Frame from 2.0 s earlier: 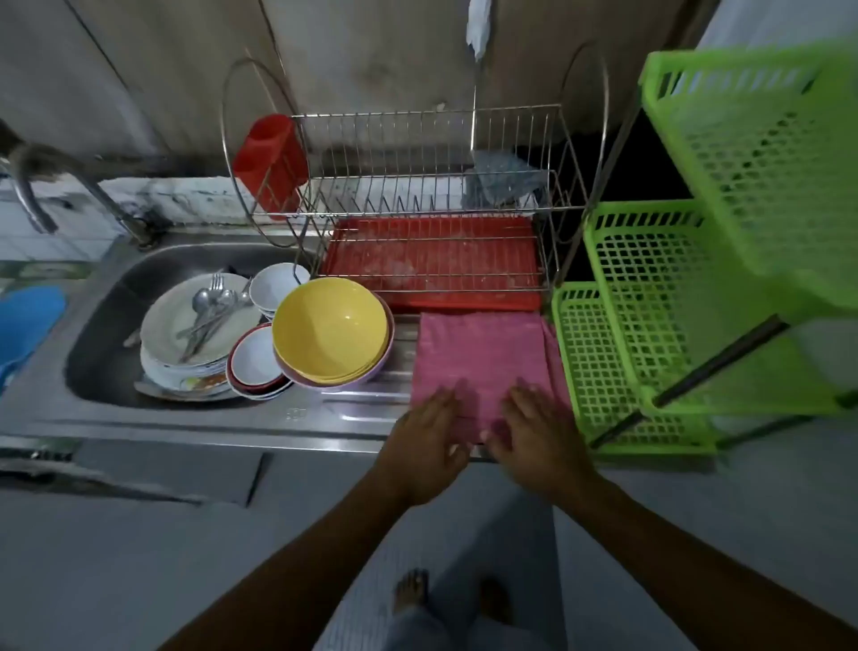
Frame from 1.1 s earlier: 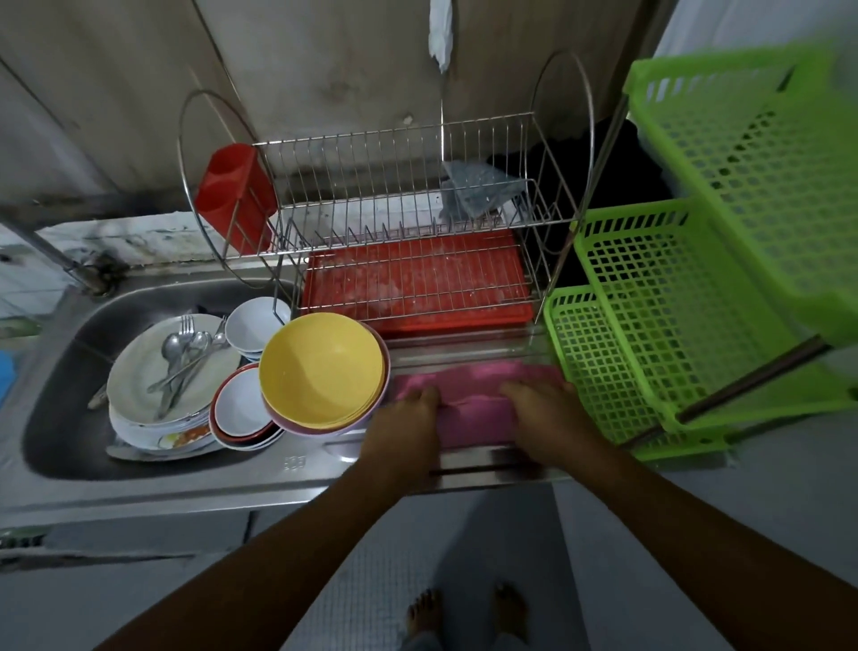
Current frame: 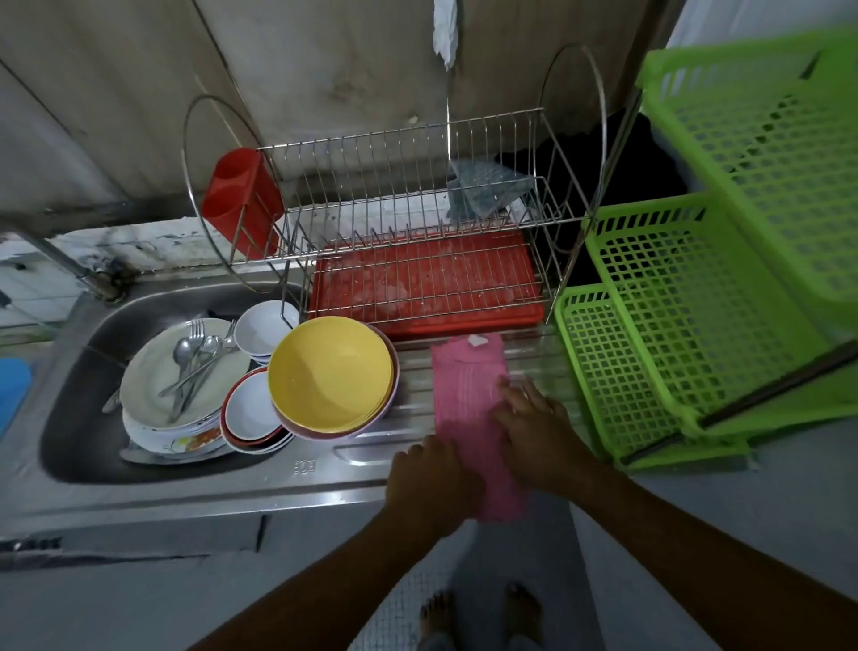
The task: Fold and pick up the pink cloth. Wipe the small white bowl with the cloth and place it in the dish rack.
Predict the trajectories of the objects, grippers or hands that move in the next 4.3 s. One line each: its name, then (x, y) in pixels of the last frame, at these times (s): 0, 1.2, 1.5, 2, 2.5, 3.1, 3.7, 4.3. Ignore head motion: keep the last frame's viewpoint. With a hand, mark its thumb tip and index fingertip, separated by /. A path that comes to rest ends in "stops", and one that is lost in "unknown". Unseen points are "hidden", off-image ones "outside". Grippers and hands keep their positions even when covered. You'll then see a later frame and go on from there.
pink cloth: (475, 419) (473, 448) (461, 405) (460, 394) (479, 394) (168, 403) (75, 376) (128, 355)
left hand: (473, 468)/(448, 457) (462, 504)/(461, 469) (455, 400)/(450, 435) (439, 398)/(427, 407) (443, 437)/(426, 428) (123, 389)/(144, 361) (52, 425)/(106, 391) (122, 332)/(144, 320)
right hand: (498, 435)/(489, 411) (517, 481)/(500, 463) (482, 394)/(489, 412) (480, 393)/(501, 388) (486, 373)/(488, 364) (145, 369)/(158, 358) (40, 358)/(40, 373) (85, 307)/(99, 310)

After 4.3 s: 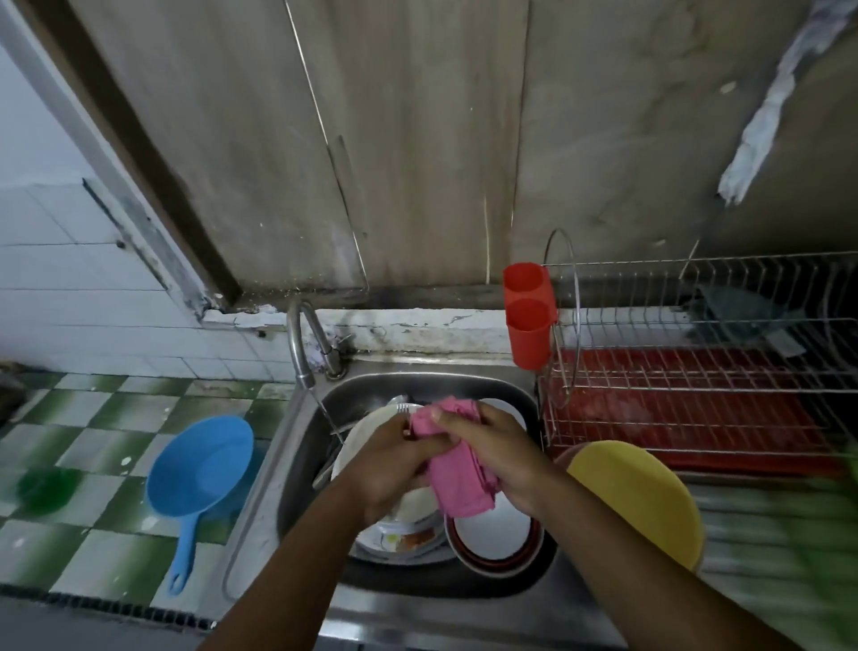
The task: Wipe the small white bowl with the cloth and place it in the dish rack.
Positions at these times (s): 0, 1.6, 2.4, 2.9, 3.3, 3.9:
pink cloth: (457, 463) (494, 432) (473, 404) (456, 405) (444, 406) (411, 382)
small white bowl with blue stripes: (504, 413) (483, 413) (400, 402) (402, 366) (395, 368) (412, 363)
left hand: (456, 438)/(459, 424) (470, 429)/(461, 434) (425, 392)/(401, 402) (417, 370)/(396, 337) (404, 353)/(400, 343) (389, 324)/(423, 352)
right hand: (435, 411)/(430, 411) (501, 424)/(504, 406) (479, 399)/(476, 374) (455, 402)/(453, 376) (445, 407)/(442, 380) (413, 390)/(404, 362)

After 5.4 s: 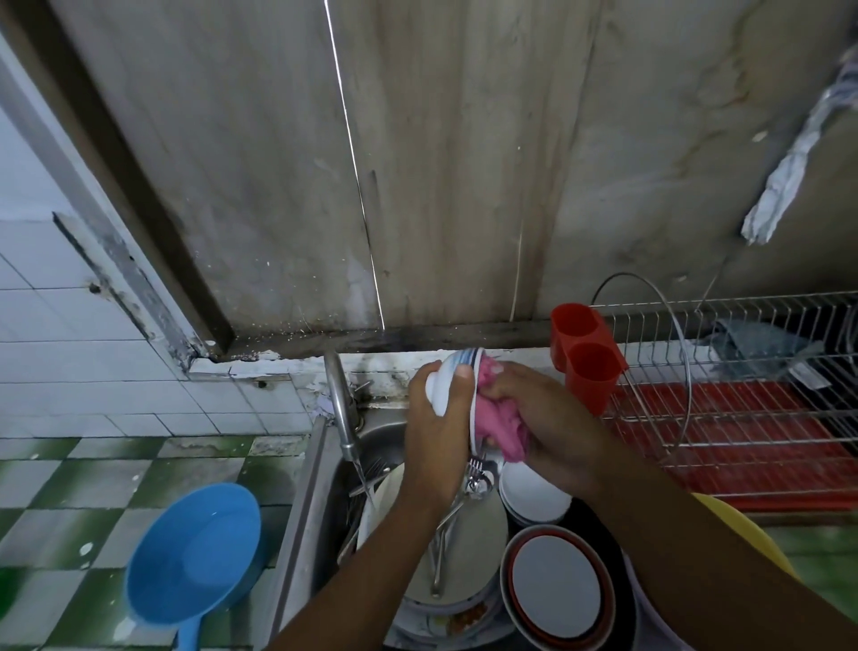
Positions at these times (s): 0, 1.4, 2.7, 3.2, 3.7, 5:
pink cloth: (497, 416) (537, 434) (537, 437) (540, 363) (492, 337) (441, 285)
small white bowl with blue stripes: (457, 389) (487, 407) (487, 402) (467, 359) (449, 344) hidden
left hand: (464, 360)/(461, 361) (511, 401)/(483, 362) (460, 399)/(490, 438) (445, 340)/(463, 343) (433, 330)/(456, 337) (414, 269)/(485, 274)
right hand: (479, 384)/(459, 380) (504, 380)/(487, 394) (515, 378)/(482, 388) (532, 361)/(528, 340) (496, 364)/(493, 311) (449, 321)/(435, 285)

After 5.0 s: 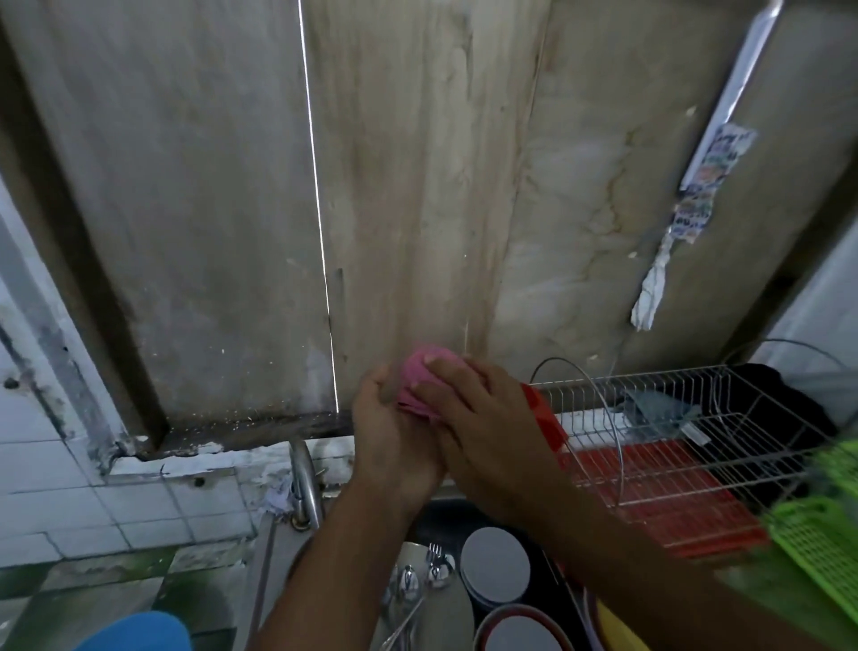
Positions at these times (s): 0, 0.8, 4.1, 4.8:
pink cloth: (424, 377) (471, 355) (767, 520) (613, 603)
small white bowl with blue stripes: hidden (433, 370) (696, 468) (696, 468)
left hand: (399, 363)/(456, 365) (413, 356)/(436, 351) unknown
right hand: (434, 409)/(416, 376) (473, 388)/(462, 345) (769, 512)/(751, 485) (618, 604)/(595, 554)

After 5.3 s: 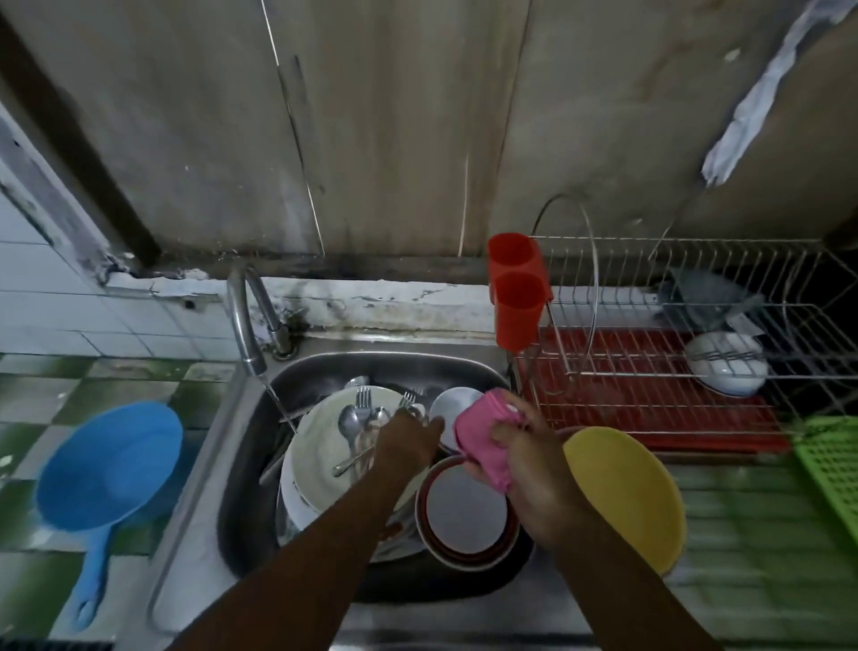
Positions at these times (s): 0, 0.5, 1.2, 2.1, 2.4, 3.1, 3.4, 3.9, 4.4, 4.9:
pink cloth: (488, 435) (487, 427) (459, 410) (454, 418) (419, 388) (409, 398) (415, 397) (431, 395) (468, 391) (459, 388)
small white bowl with blue stripes: (454, 415) (452, 413) (368, 403) (378, 376) (394, 387) (414, 360) (415, 352) (425, 347) (422, 356) (415, 338)
left hand: (439, 410)/(425, 439) (440, 428)/(426, 439) (390, 416)/(345, 404) (415, 393)/(374, 341) (355, 334)/(419, 371) (389, 313)/(414, 335) (401, 303)/(411, 318) (407, 294)/(420, 312) (431, 340)/(417, 323) (433, 320)/(436, 336)
right hand: (485, 431)/(486, 387) (487, 425)/(486, 381) (459, 409)/(458, 370) (452, 416)/(447, 379) (430, 414)/(405, 361) (419, 410)/(399, 381) (415, 397)/(393, 391) (419, 391)/(404, 392) (448, 369)/(412, 349) (448, 369)/(412, 345)

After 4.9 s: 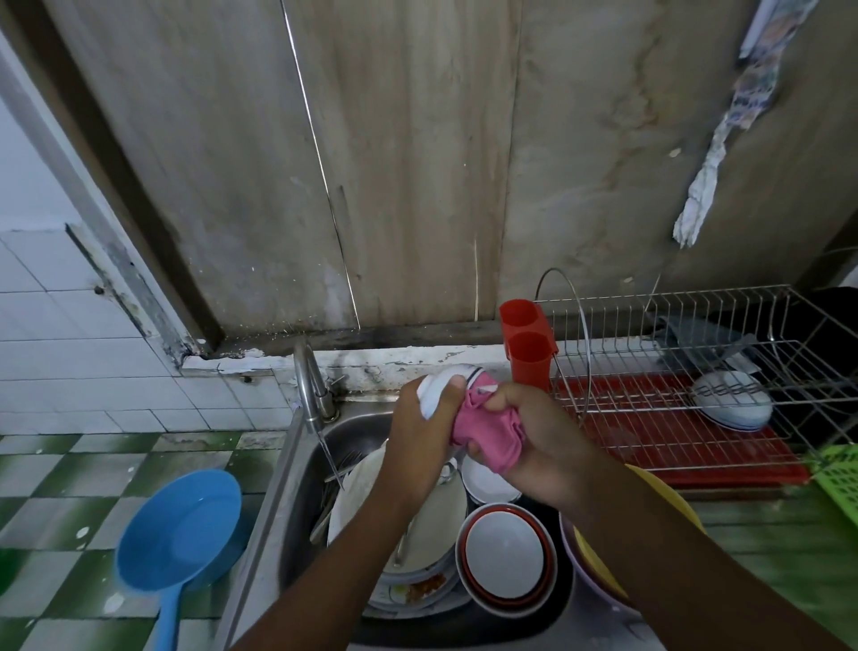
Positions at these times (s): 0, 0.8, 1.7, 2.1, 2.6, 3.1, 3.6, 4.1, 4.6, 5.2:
pink cloth: (488, 427) (498, 435) (514, 413) (451, 355) (437, 346) (398, 344) (368, 321) (438, 337) (411, 362) (457, 319)
small white bowl with blue stripes: (448, 392) (466, 397) (393, 360) (409, 366) (400, 352) (444, 407) (430, 377) (416, 349) (472, 406) (448, 367)
left hand: (462, 375)/(465, 388) (481, 397)/(459, 391) (372, 345)/(393, 343) (403, 355)/(426, 355) (407, 344)/(428, 339) (447, 380)/(454, 368) (406, 361)/(428, 331) (404, 343)/(442, 335) (425, 363)/(480, 364) (417, 350)/(453, 344)
right hand: (477, 412)/(448, 395) (487, 416)/(466, 400) (507, 406)/(504, 387) (463, 385)/(447, 332) (445, 380)/(433, 328) (428, 336)/(404, 338) (404, 344)/(371, 319) (457, 377)/(442, 326) (424, 339)/(420, 361) (479, 320)/(458, 307)

